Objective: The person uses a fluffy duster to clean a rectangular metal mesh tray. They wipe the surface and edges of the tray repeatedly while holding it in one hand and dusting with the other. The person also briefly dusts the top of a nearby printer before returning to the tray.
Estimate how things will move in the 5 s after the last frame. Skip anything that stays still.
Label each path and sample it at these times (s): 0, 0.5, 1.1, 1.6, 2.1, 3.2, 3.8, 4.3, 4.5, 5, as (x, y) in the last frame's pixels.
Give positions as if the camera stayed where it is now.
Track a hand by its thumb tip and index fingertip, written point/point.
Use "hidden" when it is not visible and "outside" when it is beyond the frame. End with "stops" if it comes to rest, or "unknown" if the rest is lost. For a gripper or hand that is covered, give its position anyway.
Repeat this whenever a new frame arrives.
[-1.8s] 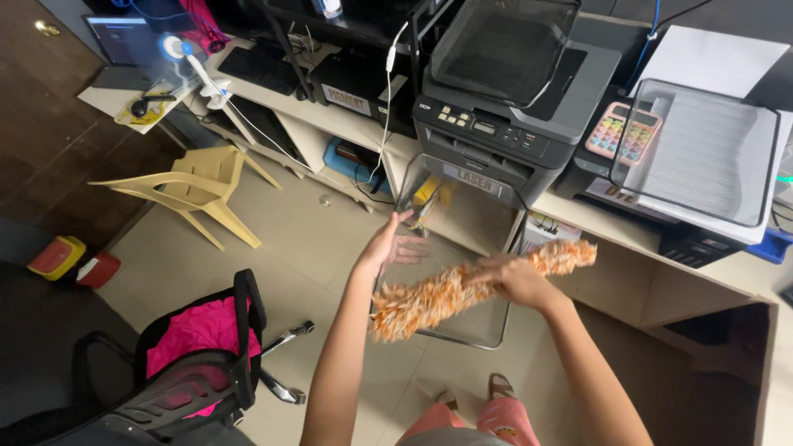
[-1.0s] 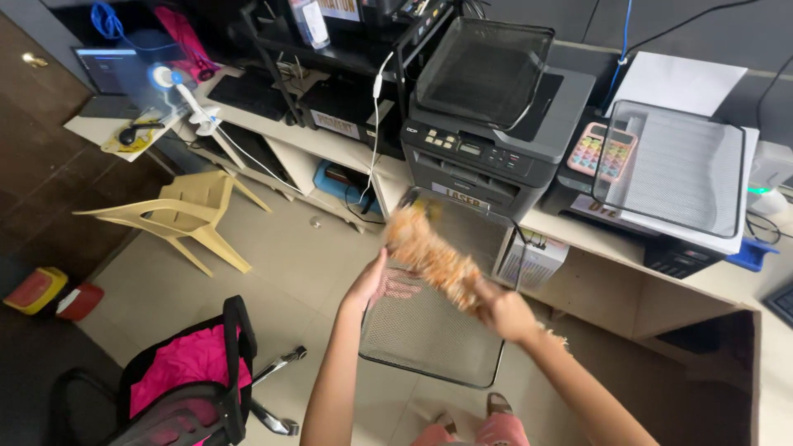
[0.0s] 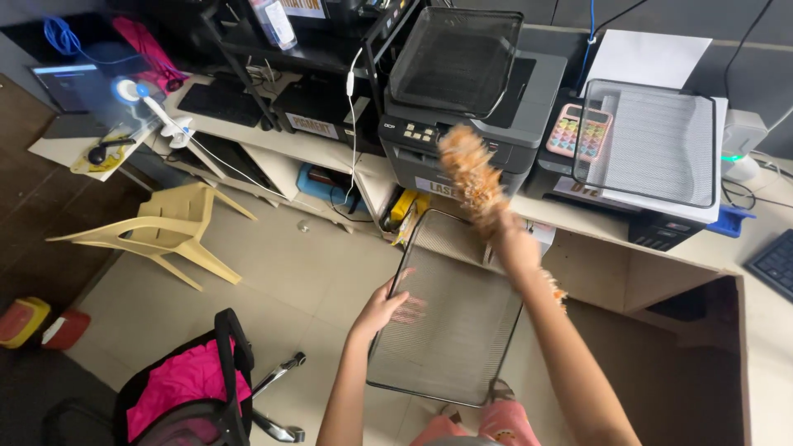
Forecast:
orange and white fluffy duster: (498, 221) (475, 257) (441, 288) (465, 302) (430, 303) (427, 215) (467, 227) (458, 233) (486, 224) (488, 259)
black metal mesh tray: (451, 310) (448, 306) (426, 256) (407, 241) (382, 231) (418, 254) (384, 267) (389, 278) (391, 276) (361, 246)
left hand: (407, 294)/(412, 270) (396, 284)/(398, 271) (347, 256)/(372, 236) (356, 242)/(373, 225) (372, 237)/(360, 223) (382, 267)/(387, 260) (348, 289)/(355, 281) (344, 296)/(352, 290) (332, 299)/(340, 288) (299, 282)/(308, 272)
right hand: (499, 233)/(500, 206) (480, 284)/(472, 252) (465, 311)/(446, 295) (477, 322)/(463, 309) (440, 329)/(435, 303) (431, 239)/(424, 208) (463, 252)/(459, 224) (459, 260)/(455, 229) (491, 239)/(489, 215) (487, 271)/(478, 247)

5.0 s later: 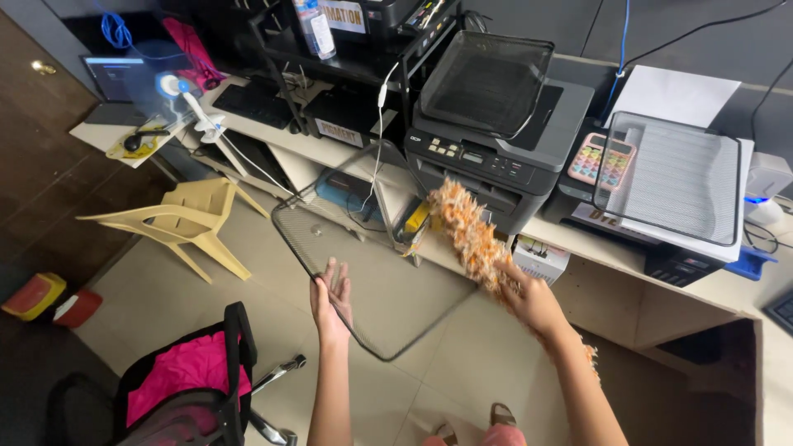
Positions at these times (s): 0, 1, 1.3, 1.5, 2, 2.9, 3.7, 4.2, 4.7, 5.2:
orange and white fluffy duster: (503, 275) (504, 266) (431, 316) (493, 260) (482, 279) (713, 280) (788, 241) (744, 225) (772, 228) (705, 168)
black metal mesh tray: (378, 251) (396, 238) (447, 256) (450, 268) (495, 263) (673, 153) (688, 175) (670, 155) (656, 168) (657, 169)
left hand: (316, 280)/(325, 272) (350, 266)/(354, 254) (395, 274)/(396, 257) (402, 270)/(409, 262) (447, 258)/(449, 246) (718, 175)/(723, 151) (649, 166)/(649, 168) (626, 128)/(633, 128) (617, 128)/(628, 126) (615, 134)/(623, 137)
right hand: (501, 287)/(494, 263) (494, 281)/(499, 265) (452, 339)/(438, 308) (496, 281)/(503, 254) (492, 313)/(488, 283) (712, 273)/(727, 261) outside/(777, 241) (735, 209)/(752, 205) (750, 214)/outside (693, 185)/(710, 157)

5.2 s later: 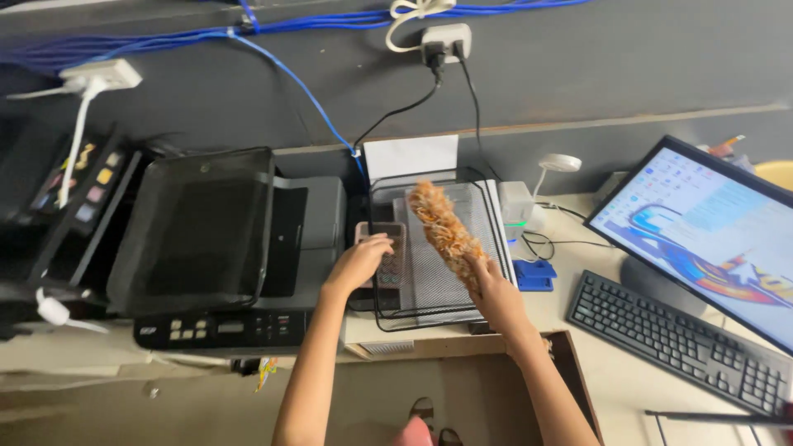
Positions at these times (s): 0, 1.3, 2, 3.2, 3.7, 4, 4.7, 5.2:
orange and white fluffy duster: (471, 266) (267, 230) (240, 314) outside outside outside outside outside
black metal mesh tray: (193, 230) (175, 239) outside outside outside outside outside outside
left hand: (379, 252)/(388, 251) (202, 256)/(191, 253) outside outside outside outside outside outside
right hand: (469, 288)/(470, 254) (260, 247)/(273, 211) (278, 341)/(255, 309) outside outside outside outside outside

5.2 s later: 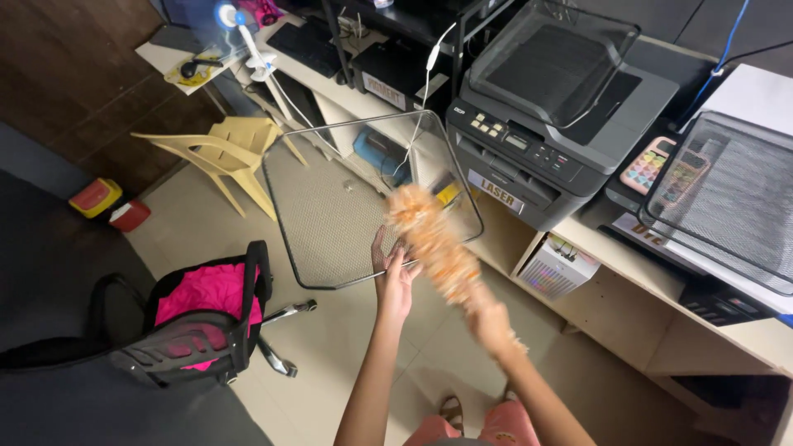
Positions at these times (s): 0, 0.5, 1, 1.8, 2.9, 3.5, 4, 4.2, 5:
orange and white fluffy duster: (455, 273) (488, 257) (496, 266) (468, 263) (457, 282) (491, 264) (465, 301) (521, 255) (463, 277)
black metal mesh tray: (369, 201) (369, 202) (407, 202) (375, 197) (374, 214) (363, 212) (377, 222) (377, 227) (380, 216)
left hand: (401, 251)/(380, 228) (400, 265)/(385, 238) (405, 272)/(398, 240) (411, 277)/(394, 245) (395, 289)/(382, 258) (384, 291)/(376, 255) (373, 284)/(373, 264) (376, 305)/(374, 268) (419, 299)/(421, 259)
right hand: (472, 304)/(466, 279) (501, 295)/(497, 264) (490, 265)/(482, 252) (486, 304)/(482, 272) (486, 317)/(474, 300) (510, 300)/(503, 275) (498, 325)/(479, 306) (510, 275)/(525, 247) (455, 268)/(455, 265)

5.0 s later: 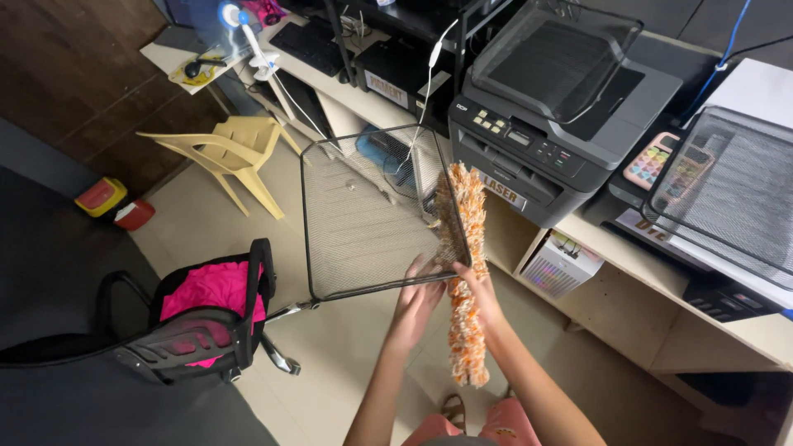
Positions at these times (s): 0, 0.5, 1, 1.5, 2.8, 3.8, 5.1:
orange and white fluffy duster: (465, 273) (437, 290) (451, 302) (478, 294) (508, 251) (482, 277) (527, 242)
black metal mesh tray: (382, 213) (348, 213) (355, 200) (394, 212) (394, 237) (403, 230) (403, 236)
left hand: (421, 295)/(423, 255) (399, 274)/(389, 252) (395, 276)/(393, 251) (393, 299)/(394, 279) (373, 316)/(383, 295) (451, 289)/(447, 258) (387, 285)/(393, 264)
right hand: (457, 264)/(456, 261) (457, 318)/(455, 288) (480, 322)/(465, 293) (505, 321)/(490, 294) (517, 287)/(520, 262) (491, 270)/(477, 274) (518, 278)/(524, 250)

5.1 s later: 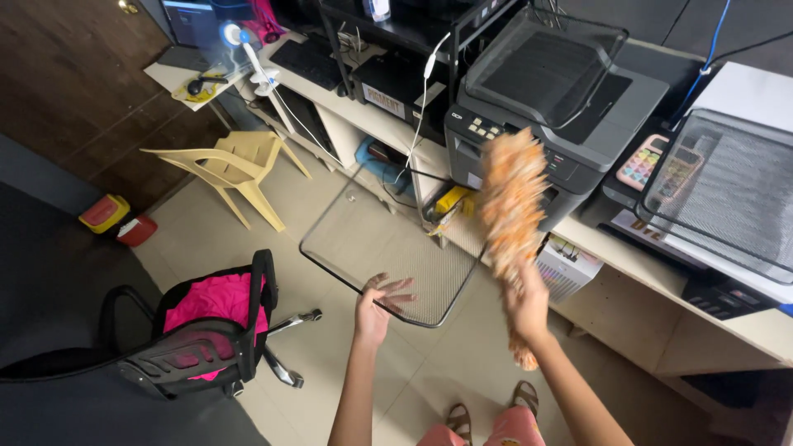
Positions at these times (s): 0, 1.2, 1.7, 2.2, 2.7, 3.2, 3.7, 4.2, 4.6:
orange and white fluffy duster: (515, 245) (425, 290) (429, 251) (426, 308) (422, 271) (465, 281) (432, 239) (437, 253) (455, 243)
black metal mesh tray: (396, 242) (425, 196) (447, 193) (412, 198) (439, 215) (404, 212) (454, 234) (446, 234) (443, 247)
left hand: (381, 290)/(387, 270) (364, 240)/(380, 229) (392, 233)/(400, 220) (363, 235)/(377, 231) (389, 238)/(397, 231) (361, 237)/(367, 231) (408, 253)/(411, 251) (396, 253)/(398, 242) (386, 261)/(386, 242)
right hand: (508, 280)/(513, 253) (434, 316)/(436, 284) (429, 276)/(433, 248) (434, 336)/(430, 303) (418, 286)/(419, 262) (464, 299)/(467, 276) (435, 258)/(435, 229) (448, 280)/(443, 245) (455, 269)/(453, 241)

